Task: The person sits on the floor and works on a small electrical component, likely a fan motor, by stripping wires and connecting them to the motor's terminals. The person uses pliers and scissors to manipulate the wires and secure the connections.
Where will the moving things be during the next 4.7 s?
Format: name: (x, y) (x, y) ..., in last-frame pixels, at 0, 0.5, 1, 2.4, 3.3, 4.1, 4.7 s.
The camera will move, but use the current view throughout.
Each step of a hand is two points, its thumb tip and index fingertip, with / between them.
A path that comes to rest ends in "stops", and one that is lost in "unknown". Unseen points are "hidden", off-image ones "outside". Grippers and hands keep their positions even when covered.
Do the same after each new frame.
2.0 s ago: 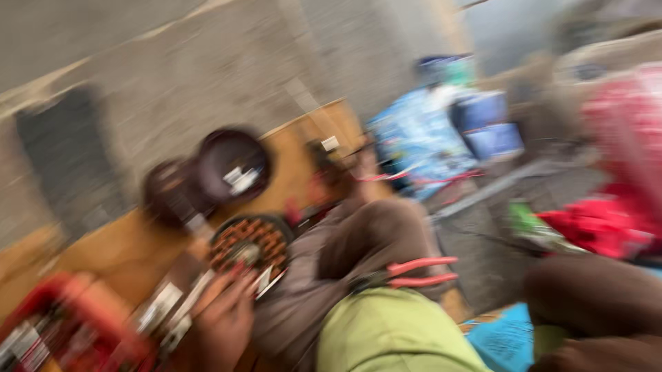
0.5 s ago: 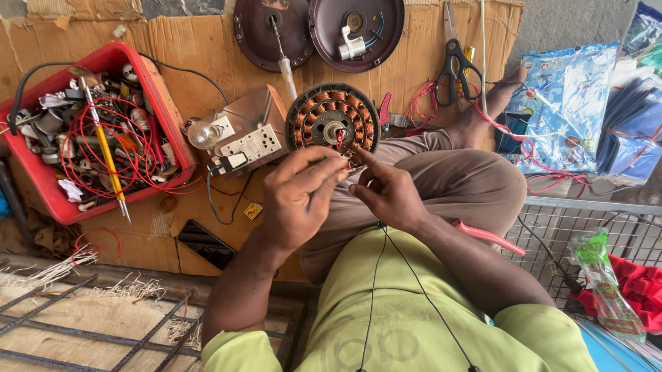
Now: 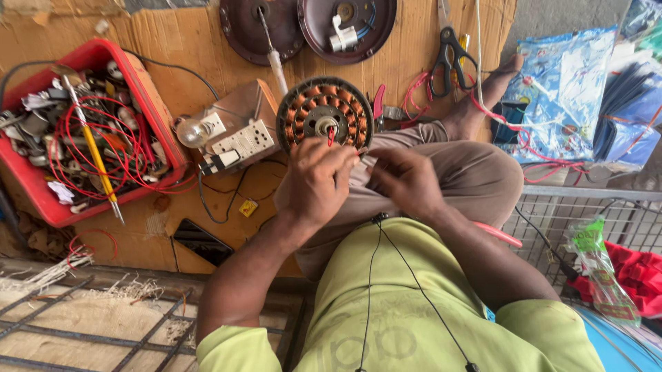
left hand: (353, 158)/(354, 152) (349, 162)/(353, 149) (349, 172)/(351, 148) (350, 157)/(353, 150) stops
right hand: (372, 171)/(371, 155) (366, 181)/(374, 131) (379, 159)/(377, 147) (368, 156)/(370, 151) (364, 154)/(362, 143) (362, 150)/(361, 147) (367, 143)/(369, 142)

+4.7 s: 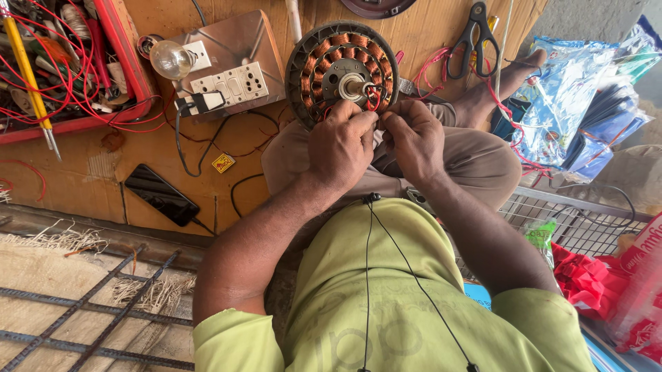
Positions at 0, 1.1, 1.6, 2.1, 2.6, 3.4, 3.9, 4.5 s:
left hand: (370, 125)/(368, 127) (373, 122)/(372, 120) stops
right hand: (388, 114)/(388, 113) (381, 126)/(382, 115) (385, 124)/(387, 111) (383, 127)/(386, 115) (388, 120)/(389, 115) (383, 125)/(387, 115) stops

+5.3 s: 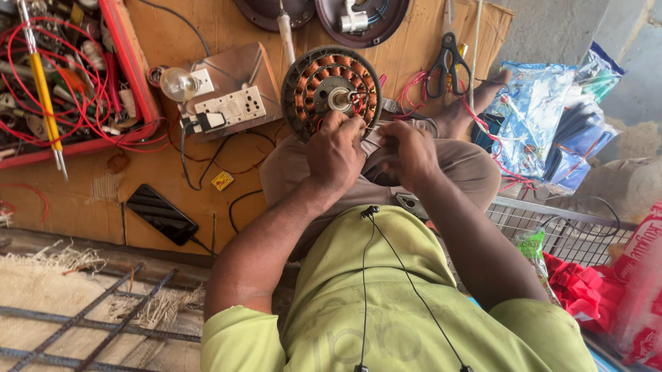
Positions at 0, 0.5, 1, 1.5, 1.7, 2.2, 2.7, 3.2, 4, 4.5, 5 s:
right hand: (389, 129)/(383, 135) (371, 133)/(373, 124) (384, 125)/(379, 135) (373, 135)/(374, 124) (371, 128)/(375, 125) (385, 136)/(381, 118) (372, 127)/(371, 123) (375, 136)/(375, 123) (377, 139)/(379, 122) (379, 123)/(378, 130) (376, 137)/(378, 125)

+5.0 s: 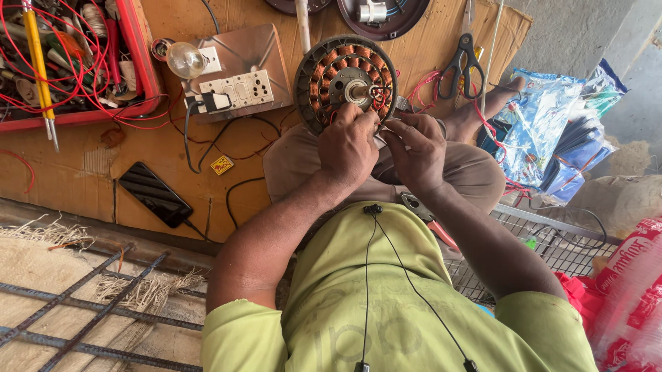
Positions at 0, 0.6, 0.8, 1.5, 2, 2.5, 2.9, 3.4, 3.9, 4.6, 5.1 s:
right hand: (385, 135)/(389, 123) (399, 136)/(391, 126) (384, 136)/(389, 121) (389, 140)/(391, 122) (392, 124)/(388, 127) (386, 133)/(389, 122) (398, 130)/(391, 132) (386, 132)/(389, 122) (385, 140)/(388, 125) (388, 121)/(391, 124) (433, 106)/(430, 105)

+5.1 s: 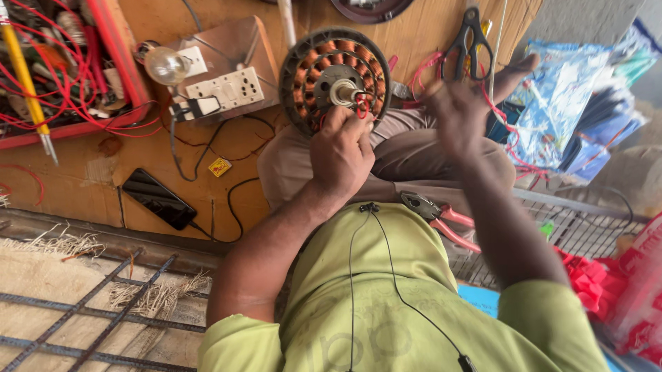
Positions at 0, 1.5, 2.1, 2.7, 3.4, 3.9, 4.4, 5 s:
black-handled scissors: (470, 36) outside (421, 157) (402, 160) (397, 150) (398, 145) stops
left hand: (368, 127)/(372, 116) (377, 118)/(381, 106) (382, 116)/(382, 106) (381, 116)/(380, 106) (383, 115)/(379, 117) stops
right hand: (431, 97)/(429, 96) (656, 128)/outside (410, 177)/(413, 178) (387, 180)/(402, 182) (386, 173)/(400, 175) (388, 171)/(397, 172) stops

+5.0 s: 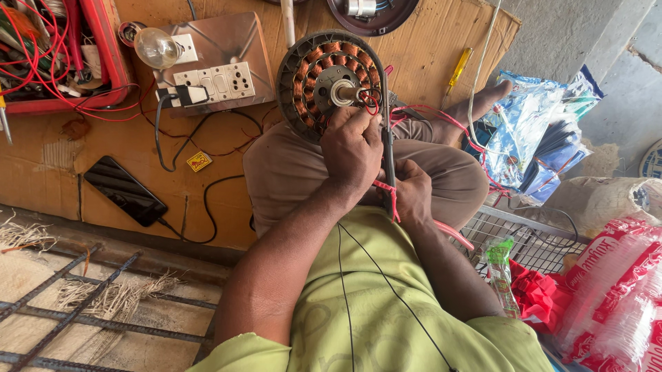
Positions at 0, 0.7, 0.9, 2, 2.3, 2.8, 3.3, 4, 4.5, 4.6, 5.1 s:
fan motor stator with copper coils: (332, 86) (338, 84) (343, 78) (337, 82) (339, 81) (338, 81) (340, 83) (326, 93) (328, 93) (330, 93) (339, 104)
black-handled scissors: (388, 147) (442, 87) (442, 85) (437, 93) stops
left hand: (378, 115)/(375, 117) (380, 118)/(378, 109) (381, 117)/(380, 106) (378, 116)/(378, 107) (379, 118)/(377, 110) (376, 118)/(373, 110) (345, 143)/(342, 124) (332, 132)/(329, 103) (336, 128)/(334, 101) (342, 130)/(342, 105) (337, 131)/(333, 105)
right hand: (377, 169)/(385, 170) (436, 102)/(459, 102) (429, 99)/(433, 91) (389, 104)/(383, 107) (384, 121)/(382, 101) (379, 125)/(376, 108) (407, 116)/(406, 103) (355, 137)/(354, 123) (370, 136)/(367, 126) (369, 135)/(366, 126) (365, 137)/(360, 124)

